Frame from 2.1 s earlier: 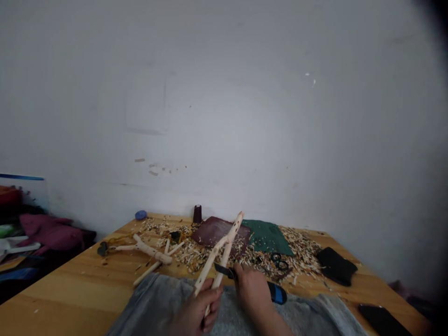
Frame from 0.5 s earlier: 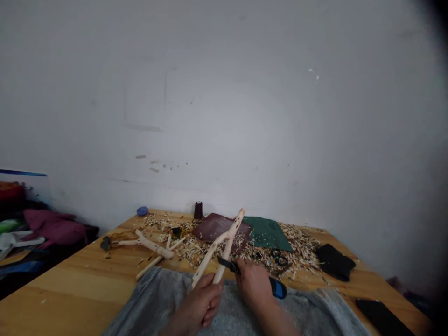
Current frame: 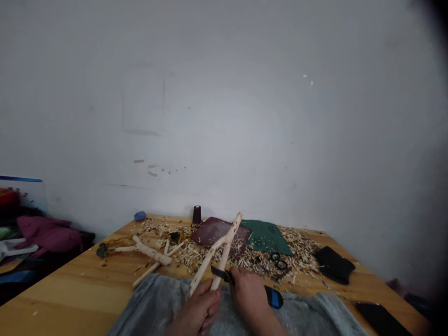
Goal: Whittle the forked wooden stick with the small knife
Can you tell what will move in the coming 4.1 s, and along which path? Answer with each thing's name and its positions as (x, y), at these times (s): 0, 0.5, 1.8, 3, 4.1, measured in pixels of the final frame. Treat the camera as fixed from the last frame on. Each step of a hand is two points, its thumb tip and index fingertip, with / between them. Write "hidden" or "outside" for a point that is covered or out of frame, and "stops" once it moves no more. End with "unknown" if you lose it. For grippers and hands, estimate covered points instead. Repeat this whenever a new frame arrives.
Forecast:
small knife with black and blue handle: (230, 278) (238, 271) (232, 276) (233, 277) (226, 283)
right hand: (238, 279)/(233, 279) (245, 275)/(240, 270) (230, 281)/(225, 262) (240, 280)/(230, 270) (237, 284)/(225, 276)

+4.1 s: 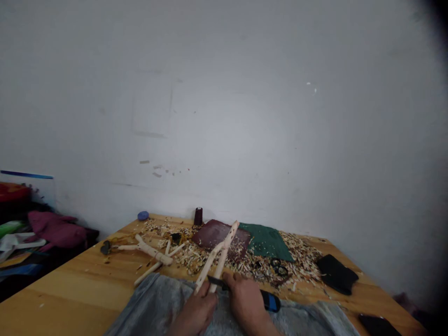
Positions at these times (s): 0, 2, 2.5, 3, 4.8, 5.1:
small knife with black and blue handle: (225, 285) (225, 288) (231, 280) (234, 279) (231, 280) (223, 288)

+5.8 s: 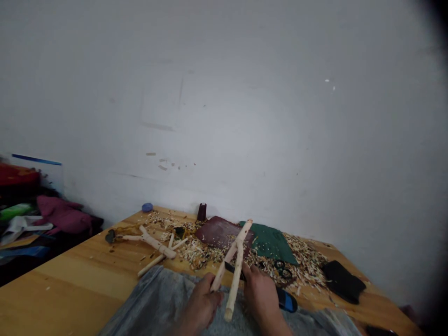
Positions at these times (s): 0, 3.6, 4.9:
forked wooden stick: (239, 253) (230, 258) hidden
left hand: (220, 295)/(223, 289) (224, 290)/(220, 297) unknown

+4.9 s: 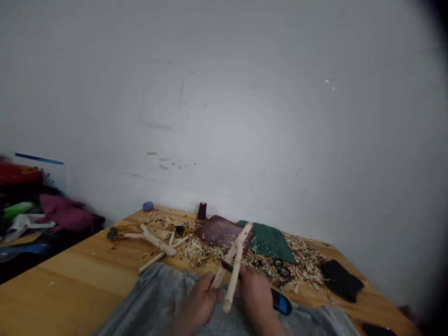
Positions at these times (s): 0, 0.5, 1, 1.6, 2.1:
small knife with black and blue handle: (239, 274) (244, 273) (231, 278) (226, 280) (238, 276)
right hand: (248, 278)/(238, 271) (251, 275)/(242, 268) (244, 282)/(234, 276) (239, 284)/(231, 278) (245, 278)/(236, 270)

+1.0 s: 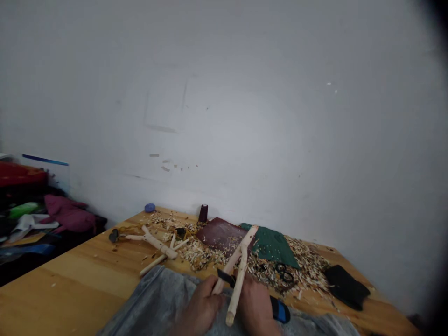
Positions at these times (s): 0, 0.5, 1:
left hand: (221, 299)/(223, 294) (224, 291)/(224, 290) (225, 289)/(222, 293)

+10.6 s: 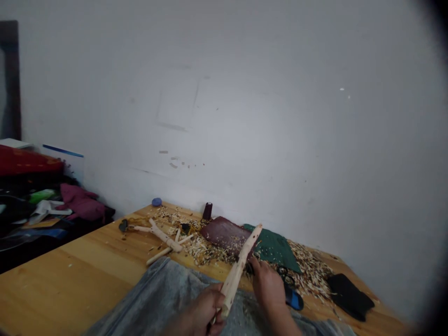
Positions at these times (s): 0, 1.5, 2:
small knife with black and blue handle: (251, 268) (234, 285) (249, 276)
right hand: (262, 274)/(251, 262) (244, 287)/(237, 285) (253, 279)/(246, 273)

